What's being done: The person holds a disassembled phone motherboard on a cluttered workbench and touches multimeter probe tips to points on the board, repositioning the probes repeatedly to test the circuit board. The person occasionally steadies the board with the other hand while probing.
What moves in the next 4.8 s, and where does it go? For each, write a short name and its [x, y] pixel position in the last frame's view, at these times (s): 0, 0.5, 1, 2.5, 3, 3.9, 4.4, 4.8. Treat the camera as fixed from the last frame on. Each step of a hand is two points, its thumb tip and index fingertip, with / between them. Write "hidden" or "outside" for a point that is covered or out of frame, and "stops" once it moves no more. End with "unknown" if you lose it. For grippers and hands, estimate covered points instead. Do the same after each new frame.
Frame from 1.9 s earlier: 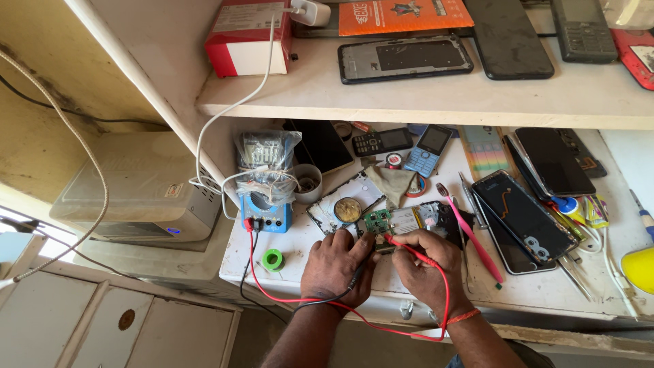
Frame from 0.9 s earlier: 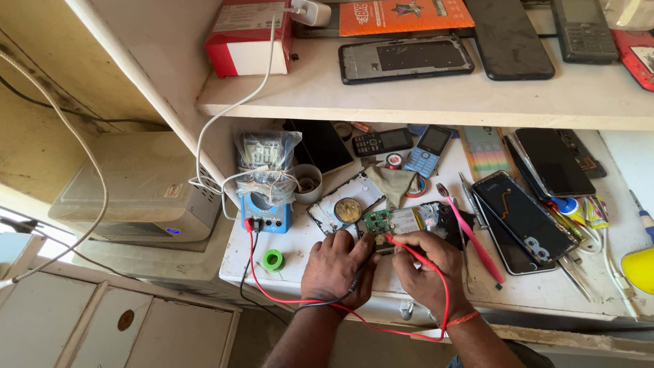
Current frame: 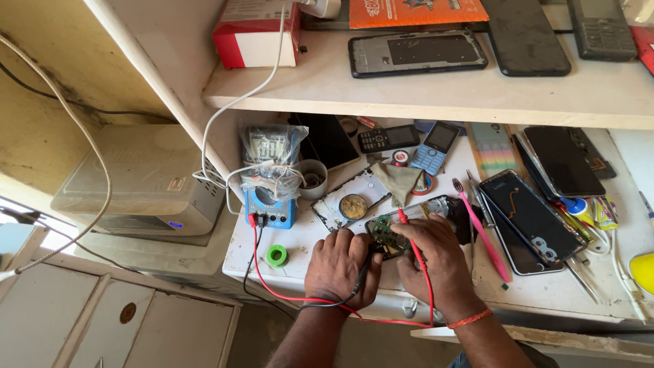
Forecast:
right hand: [410, 252]/[397, 224] [414, 241]/[402, 220] [405, 238]/[400, 218] [405, 247]/[403, 240] stops

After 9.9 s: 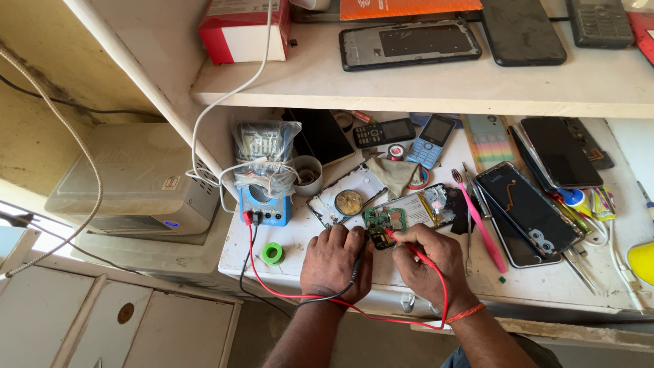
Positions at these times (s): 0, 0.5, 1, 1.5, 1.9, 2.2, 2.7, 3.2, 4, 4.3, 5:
right hand: [402, 245]/[399, 237] [402, 245]/[399, 237] [401, 244]/[398, 235] [391, 238]/[387, 221] [403, 241]/[395, 226] [407, 238]/[404, 220] [404, 243]/[403, 231] stops

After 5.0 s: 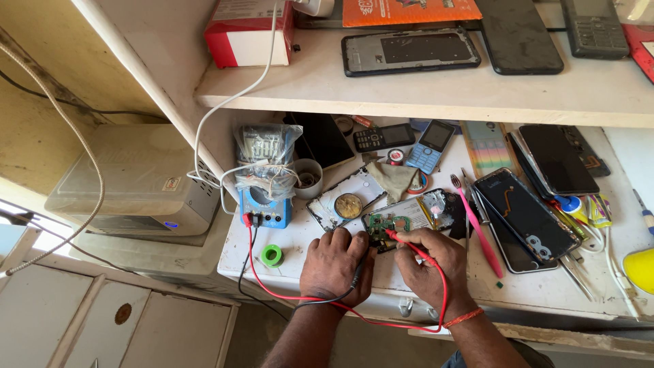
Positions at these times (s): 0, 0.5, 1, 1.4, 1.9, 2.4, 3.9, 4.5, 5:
red multimeter probe: [409, 244] [410, 244] [421, 243] [415, 250] [416, 242] [427, 254] [430, 233] [435, 231] [426, 233]
black multimeter probe: [362, 263] [362, 263] [359, 266] [340, 259] [351, 265] [363, 263] stops
disassembled phone with green motherboard: [409, 218] [409, 218] [411, 222] [414, 233] [413, 229] stops
right hand: [404, 245]/[401, 235] [407, 243]/[404, 232] [405, 250]/[405, 229] [396, 258]/[402, 237] [401, 257]/[402, 237] [424, 261]/[422, 238] [409, 237]/[413, 236] stops

